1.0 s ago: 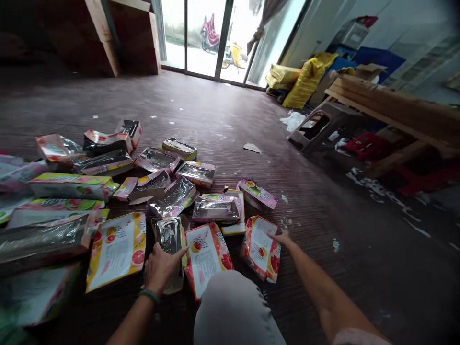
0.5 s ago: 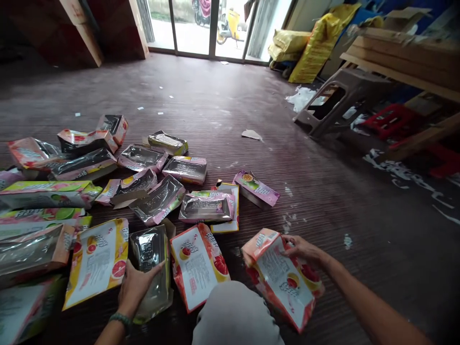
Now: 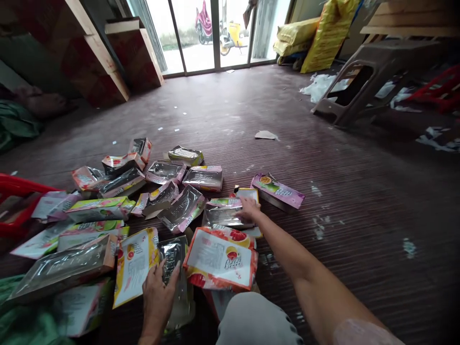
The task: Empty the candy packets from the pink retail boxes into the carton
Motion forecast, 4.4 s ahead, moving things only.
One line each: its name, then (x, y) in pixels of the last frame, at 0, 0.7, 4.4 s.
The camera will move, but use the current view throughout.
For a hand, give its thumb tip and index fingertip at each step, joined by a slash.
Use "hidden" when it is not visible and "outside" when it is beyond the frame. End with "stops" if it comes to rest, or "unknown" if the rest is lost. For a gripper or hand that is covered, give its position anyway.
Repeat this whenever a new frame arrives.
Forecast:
pink box with clear window: (226, 214) (150, 252) (163, 295)
left hand: (177, 268)/(173, 260) (102, 279)/(119, 255) (150, 310)/(154, 301)
right hand: (232, 214)/(237, 202) (176, 239)/(191, 240) (272, 204)/(290, 191)

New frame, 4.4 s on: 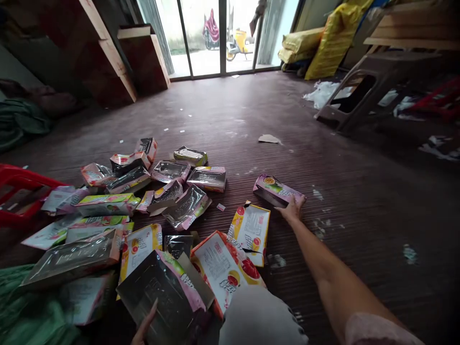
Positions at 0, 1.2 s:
pink box with clear window: (164, 293) (174, 281)
pink-purple passion fruit candy box: (278, 194) (234, 250)
left hand: (151, 307)/(155, 299) (165, 278)/(169, 273)
right hand: (273, 206)/(291, 194) (242, 253)/(235, 243)

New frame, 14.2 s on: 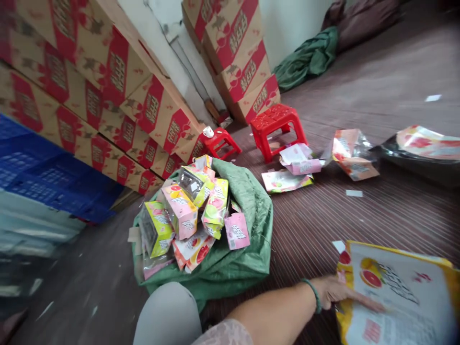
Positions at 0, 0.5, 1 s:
yellow and white grapefruit candy box: (397, 295) (208, 154) (146, 210)
left hand: (389, 325)/(390, 303) (166, 166)/(185, 158) (143, 184)/(138, 178)

